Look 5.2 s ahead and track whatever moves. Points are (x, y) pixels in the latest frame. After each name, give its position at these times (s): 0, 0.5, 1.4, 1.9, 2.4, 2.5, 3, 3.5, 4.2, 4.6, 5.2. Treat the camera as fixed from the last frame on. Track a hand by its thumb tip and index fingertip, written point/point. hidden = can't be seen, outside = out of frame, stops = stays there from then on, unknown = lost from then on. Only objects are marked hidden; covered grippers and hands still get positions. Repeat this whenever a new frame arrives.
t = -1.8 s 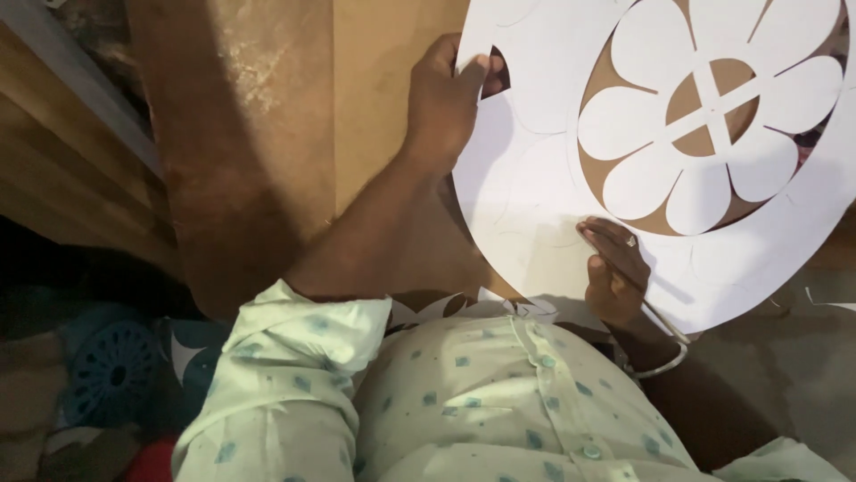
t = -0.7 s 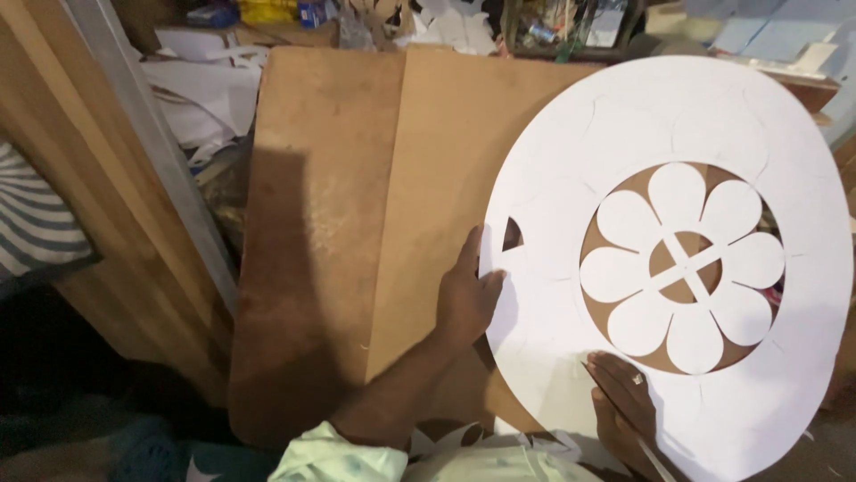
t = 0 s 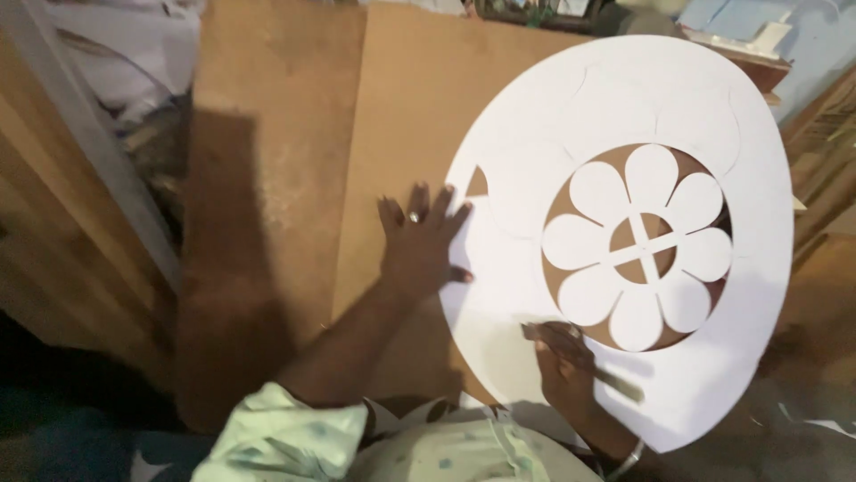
round white paper stencil with flower cutout: (642, 248) (618, 294) stops
flat metal cutting knife with red mark: (584, 363) (579, 213) (601, 192) (595, 190) (617, 194) (620, 195) (605, 200) (600, 204) (599, 196) stops
left hand: (473, 282)/(465, 204) (481, 267)/(467, 201) (490, 260)/(493, 195) (493, 255)/(495, 195) stops
right hand: (542, 341)/(534, 328) (528, 222)/(522, 219) (545, 198)/(539, 210) (539, 196)/(535, 202) (562, 193)/(554, 197) (574, 195)/(566, 197) (551, 200)/(544, 203) (544, 203)/(540, 206) (542, 202)/(538, 209) stops

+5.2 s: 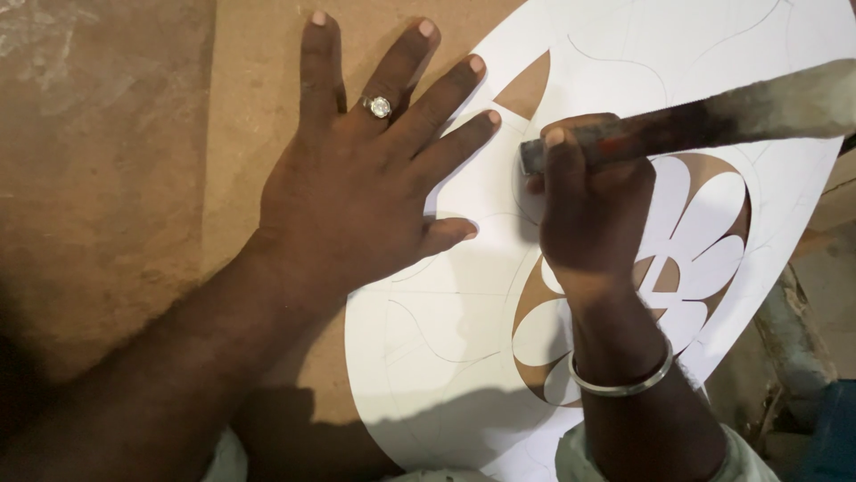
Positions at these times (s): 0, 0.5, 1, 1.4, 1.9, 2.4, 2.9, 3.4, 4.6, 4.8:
flat metal cutting knife with red mark: (682, 127) (679, 132) (670, 135) (667, 136) (658, 138) (651, 142) (641, 151) (638, 165) (639, 183) (639, 182)
left hand: (471, 233)/(490, 115) (470, 233)/(485, 116) (467, 233)/(483, 117) (467, 231)/(482, 115) (466, 232)/(483, 112) (465, 233)/(480, 113) (463, 229)/(482, 113) (459, 227)/(482, 109) stops
right hand: (559, 135)/(543, 147) (550, 143)/(538, 156) (546, 150)/(534, 164) (540, 157)/(530, 169) (536, 168)/(527, 177) (533, 182)/(528, 190) (536, 190)/(530, 194) (539, 202)/(532, 198) (542, 217)/(540, 217) (544, 219)/(542, 218)

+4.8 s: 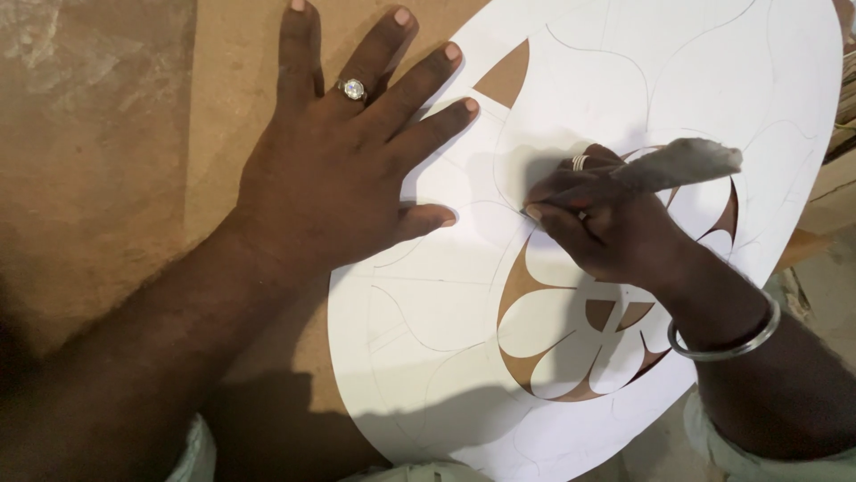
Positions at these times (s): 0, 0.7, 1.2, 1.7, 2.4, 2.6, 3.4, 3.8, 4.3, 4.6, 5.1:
round white paper stencil with flower cutout: (625, 293) (625, 293) (680, 253) (658, 60) outside outside outside stops
flat metal cutting knife with red mark: (631, 177) (611, 157) (597, 362) (506, 241) (536, 164) (580, 197) (630, 165) (629, 166) (627, 145) stops
left hand: (444, 223)/(463, 105) (440, 205)/(453, 87) (431, 183)/(431, 52) (372, 250)/(318, 120) (463, 348)/(448, 289) (459, 287)/(462, 213) (465, 250)/(481, 190) (466, 246)/(485, 191) (463, 248)/(483, 194) stops
right hand: (537, 214)/(536, 213) (537, 204)/(531, 196) (568, 275)/(561, 232) (507, 212)/(513, 137) (509, 111)/(500, 45) (536, 125)/(533, 68) (546, 164)/(531, 176) (547, 163)/(532, 174) (545, 159)/(536, 169) (545, 163)/(532, 171) (545, 167)/(530, 176)

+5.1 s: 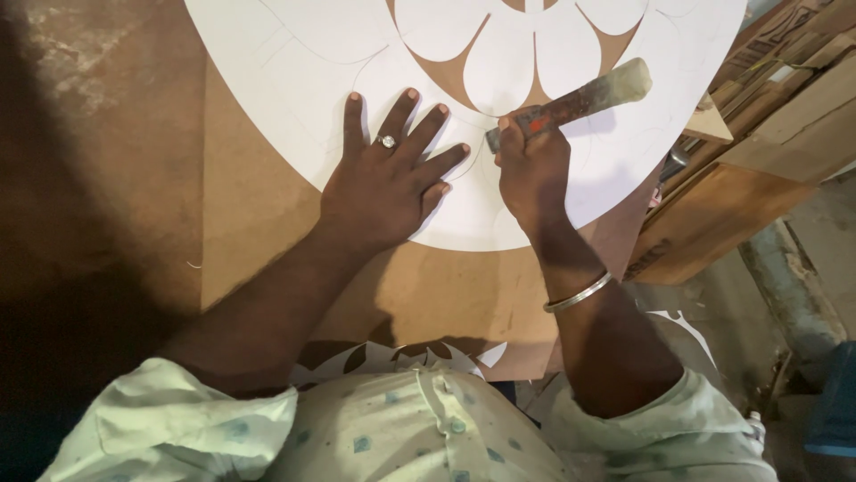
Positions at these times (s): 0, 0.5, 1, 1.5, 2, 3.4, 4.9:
flat metal cutting knife with red mark: (570, 107) (566, 111) (563, 115) (563, 118) (560, 125) (548, 139) (539, 161)
right hand: (511, 125)/(501, 132) (507, 129)/(497, 140) (505, 134)/(496, 146) (500, 140)/(497, 148) (498, 147)/(496, 154) (501, 173)/(502, 174) (510, 193)/(522, 196)

